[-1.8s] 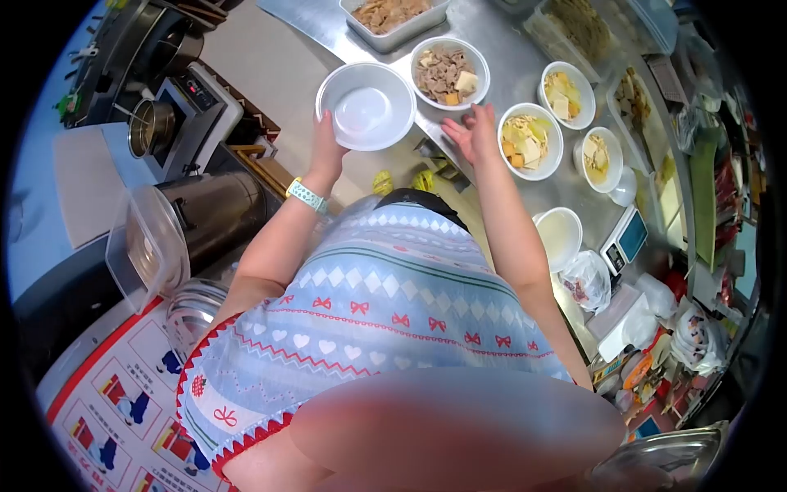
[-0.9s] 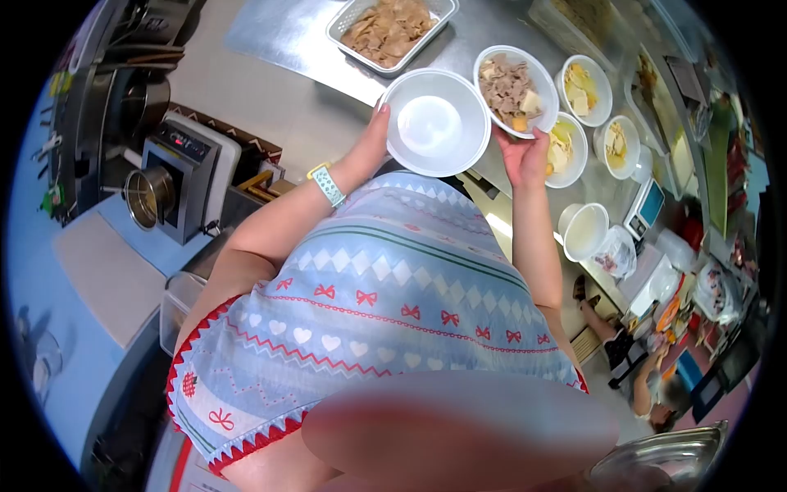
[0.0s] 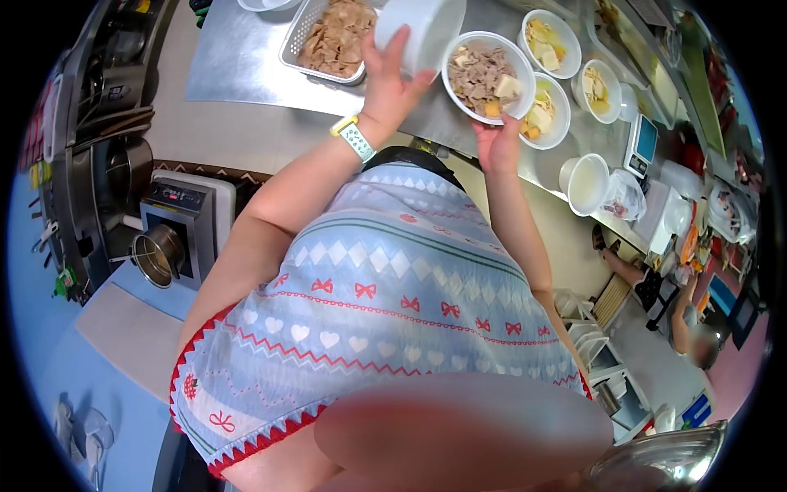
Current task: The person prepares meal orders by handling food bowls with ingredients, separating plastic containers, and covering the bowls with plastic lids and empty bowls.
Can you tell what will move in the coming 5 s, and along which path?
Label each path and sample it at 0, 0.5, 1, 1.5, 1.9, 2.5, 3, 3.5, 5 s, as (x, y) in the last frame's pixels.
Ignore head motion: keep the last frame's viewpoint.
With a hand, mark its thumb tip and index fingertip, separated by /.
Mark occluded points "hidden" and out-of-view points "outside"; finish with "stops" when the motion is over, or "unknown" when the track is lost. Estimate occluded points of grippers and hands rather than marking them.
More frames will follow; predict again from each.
white plastic bowl: (421, 30) (460, 94) (456, 90) (460, 95) (464, 94) (464, 92) (464, 96) (466, 99) (427, 65)
white plastic bowl: (488, 77) (454, 133) (441, 127) (443, 134) (443, 134) (444, 131) (444, 134) (447, 140) (481, 70)
left hand: (430, 69)/(404, 30) (440, 124)/(455, 96) (413, 55)/(415, 41) (418, 58)/(414, 57) (418, 60)/(411, 61) (417, 57)/(418, 57) (421, 62)/(424, 69) (427, 60)/(440, 66) (417, 45)/(457, 43)
right hand: (508, 110)/(511, 93) (490, 107)/(477, 97) (483, 111)/(480, 103) (488, 120)/(480, 113) (490, 120)/(483, 117) (487, 116)/(481, 111) (492, 118)/(487, 108) (498, 115)/(496, 113) (481, 101)/(505, 43)

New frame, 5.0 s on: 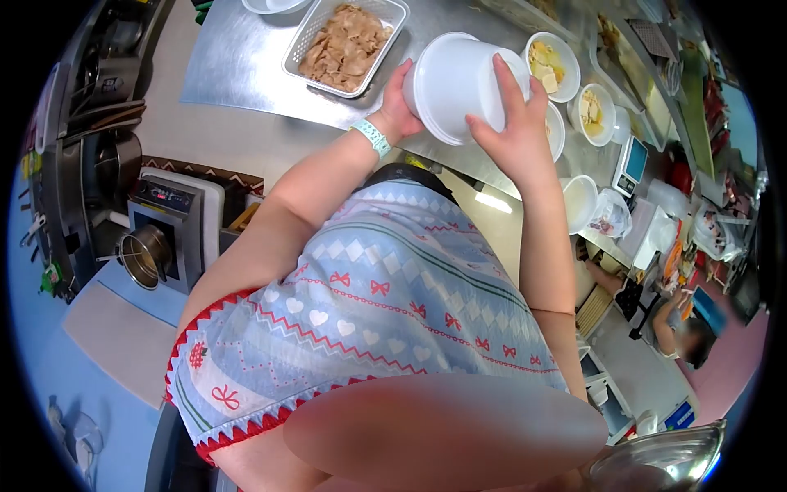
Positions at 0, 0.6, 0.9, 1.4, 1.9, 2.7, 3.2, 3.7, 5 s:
white plastic bowl: (416, 89) (418, 85) (416, 83) (436, 96) (452, 108) (452, 80) stops
white plastic bowl: (471, 89) (475, 88) (472, 85) (433, 49) (456, 70) (459, 72) (478, 51) (546, 44) hidden
left hand: (410, 59)/(450, 59) (409, 57)/(449, 57) (411, 60)/(436, 49) (493, 65)/(509, 38) (478, 78)/(501, 59) (448, 57)/(435, 39) (480, 3)/(471, 10) (504, 35)/outside (618, 323)/(620, 324)
right hand: (469, 121)/(498, 63) (473, 104)/(503, 65) (480, 97)/(501, 61) (482, 82)/(469, 62) (504, 95)/(496, 82) (505, 78)/(505, 65) (538, 43)/(520, 50) (548, 78)/(580, 52) (595, 364)/(597, 362)

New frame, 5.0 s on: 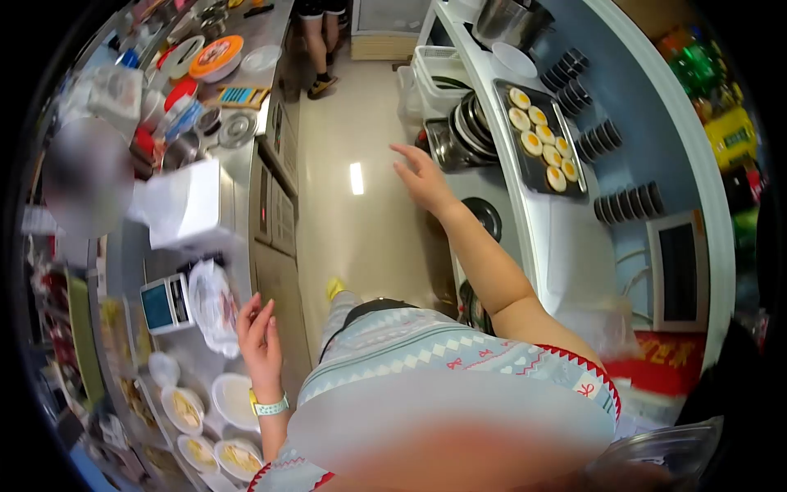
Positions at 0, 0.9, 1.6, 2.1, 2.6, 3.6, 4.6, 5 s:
white plastic bowl: outside outside outside outside outside outside outside (303, 489)
white plastic bowl: hidden outside outside (442, 158) (358, 429) outside outside outside
left hand: (268, 321)/(268, 305) outside outside (466, 141)/(474, 157) (395, 440)/(388, 445) outside outside outside
right hand: (400, 165)/(396, 152) outside outside (419, 168)/(427, 177) (324, 417)/(327, 424) (248, 483)/(247, 478) (268, 490)/(265, 487) (270, 482)/(271, 477)

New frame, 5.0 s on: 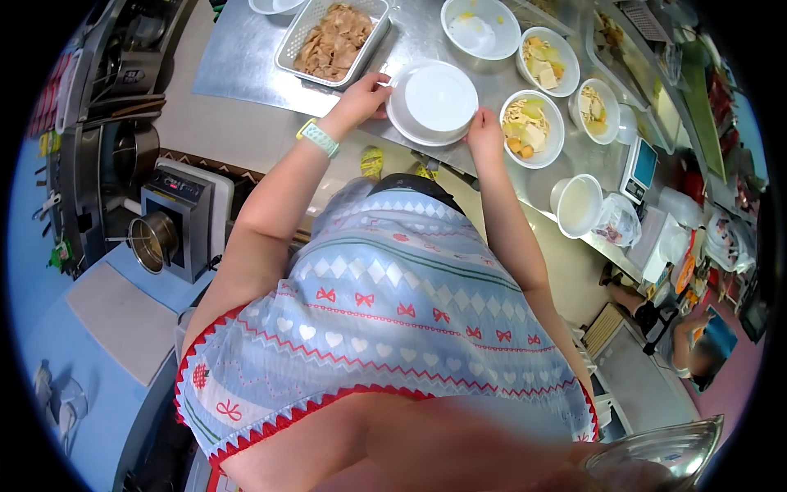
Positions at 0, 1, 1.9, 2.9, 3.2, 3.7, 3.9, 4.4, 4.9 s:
white plastic bowl: (424, 138) (426, 136) (432, 132) (429, 114) (404, 138) (409, 135) (415, 133) (388, 98) (388, 92)
white plastic bowl: (433, 101) (431, 99) (444, 85) (403, 48) (413, 77) (411, 78) (406, 66) (411, 78) (434, 82)
left hand: (391, 87)/(392, 84) (397, 70)/(413, 75) (404, 70)/(434, 65) (393, 88)/(429, 86) (373, 87)/(404, 78) (378, 62)/(417, 55) (376, 59)/(419, 52) (376, 70)/(413, 62) (376, 67)/(405, 54)
right hand: (477, 111)/(473, 111) (474, 108)/(451, 102) (500, 99)/(493, 87) (420, 31)/(414, 11) (449, 97)/(460, 89) (434, 123)/(444, 64) (423, 109)/(434, 46) (430, 110)/(438, 45) (434, 106)/(451, 60)

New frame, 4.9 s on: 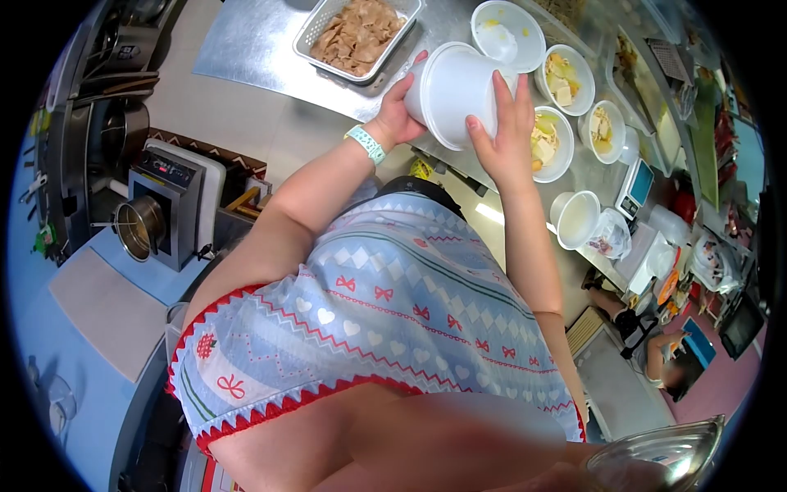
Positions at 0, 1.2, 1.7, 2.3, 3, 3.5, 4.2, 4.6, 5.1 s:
white plastic bowl: (417, 96) (491, 112) (494, 105) (506, 109) (533, 133) (457, 75) (283, 103) (263, 70) (255, 55)
white plastic bowl: (471, 96) (482, 152) (489, 138) (491, 141) (467, 106) (483, 120) stops
left hand: (408, 69)/(436, 57) (505, 140)/(518, 102) (513, 138)/(528, 105) (518, 144)/(534, 111) (535, 157)/(555, 128) (401, 42)/(438, 29) (251, 119)/(278, 91) (266, 99)/(267, 96) (308, 123)/(304, 115)
right hand: (468, 121)/(494, 77) (507, 124)/(496, 105) (522, 129)/(496, 108) (512, 127)/(498, 108) (508, 135)/(508, 116) (513, 160)/(511, 149) (495, 123)/(495, 109) (497, 137)/(502, 122) (507, 134)/(511, 126)

